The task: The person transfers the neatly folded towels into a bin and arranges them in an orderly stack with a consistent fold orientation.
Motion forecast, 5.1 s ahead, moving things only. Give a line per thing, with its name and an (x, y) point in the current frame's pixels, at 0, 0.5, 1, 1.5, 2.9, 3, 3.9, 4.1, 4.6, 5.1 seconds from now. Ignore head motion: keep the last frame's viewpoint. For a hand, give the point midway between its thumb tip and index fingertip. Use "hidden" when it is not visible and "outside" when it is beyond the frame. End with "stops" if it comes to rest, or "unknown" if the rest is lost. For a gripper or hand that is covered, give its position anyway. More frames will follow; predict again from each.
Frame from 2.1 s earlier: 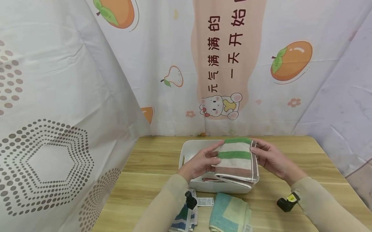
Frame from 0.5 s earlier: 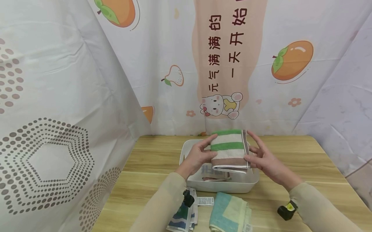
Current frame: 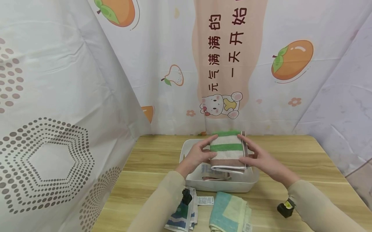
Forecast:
green, white and brown striped towel: (227, 151) (226, 151) (224, 150) (219, 149) (216, 158) (216, 158) (216, 162) stops
left hand: (217, 145) (216, 145) (215, 143) (212, 143) (209, 153) (209, 154) (209, 160) stops
right hand: (240, 147) (236, 145) (233, 142) (228, 142) (221, 151) (221, 151) (221, 158) (221, 159) stops

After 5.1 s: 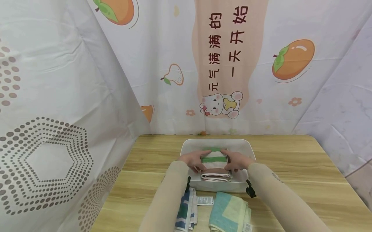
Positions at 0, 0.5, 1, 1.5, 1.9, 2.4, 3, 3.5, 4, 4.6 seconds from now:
left hand: (209, 162) (208, 161) (205, 158) (202, 155) (192, 156) (181, 160) (172, 164) (169, 170) (165, 179) (164, 186)
right hand: (222, 161) (223, 161) (228, 156) (233, 153) (240, 150) (247, 149) (252, 152) (252, 156) stops

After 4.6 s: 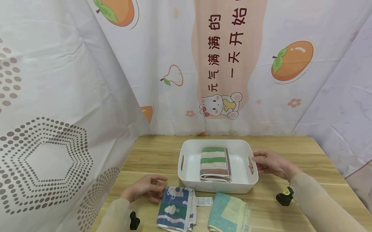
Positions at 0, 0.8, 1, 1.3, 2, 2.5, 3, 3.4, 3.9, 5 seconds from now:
left hand: (163, 186) (165, 194) (165, 195) (166, 197) (167, 196) (168, 197) (168, 196) (171, 194) (170, 195) (174, 190)

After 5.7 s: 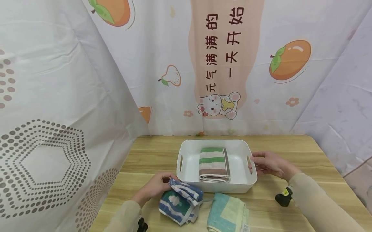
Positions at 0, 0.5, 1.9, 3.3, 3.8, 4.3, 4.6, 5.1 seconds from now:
blue patterned towel: (181, 202) (181, 198) (195, 180) (202, 175) (202, 175) (203, 174) stops
left hand: (176, 187) (177, 183) (187, 167) (191, 162) stops
right hand: (250, 158) (250, 159) (249, 150) (220, 158) (218, 159) (213, 165) (212, 162) (215, 158)

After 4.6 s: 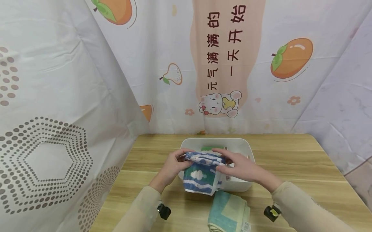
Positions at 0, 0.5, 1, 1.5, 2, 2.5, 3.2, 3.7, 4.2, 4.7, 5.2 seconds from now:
blue patterned towel: (204, 172) (207, 172) (209, 170) (210, 170) (212, 170) (209, 167) (205, 159) (207, 157) (211, 157) (212, 157) (214, 154)
left hand: (194, 159) (194, 159) (196, 159) (195, 155) (197, 155) (197, 154) (191, 148) (193, 148) (198, 150) (201, 151) (204, 149)
right hand: (213, 160) (216, 156) (220, 154) (221, 152) (223, 150) (223, 150) (223, 153) (221, 155) (222, 152) (222, 150) (223, 147)

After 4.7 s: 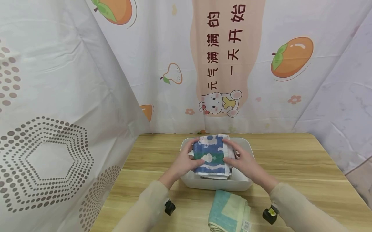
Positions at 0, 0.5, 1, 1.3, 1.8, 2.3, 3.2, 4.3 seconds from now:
left hand: (201, 150) (204, 149) (206, 148) (206, 149) (207, 153) (208, 155) (208, 156) (205, 162)
right hand: (222, 149) (224, 146) (224, 146) (223, 147) (222, 150) (222, 153) (224, 158) (229, 157)

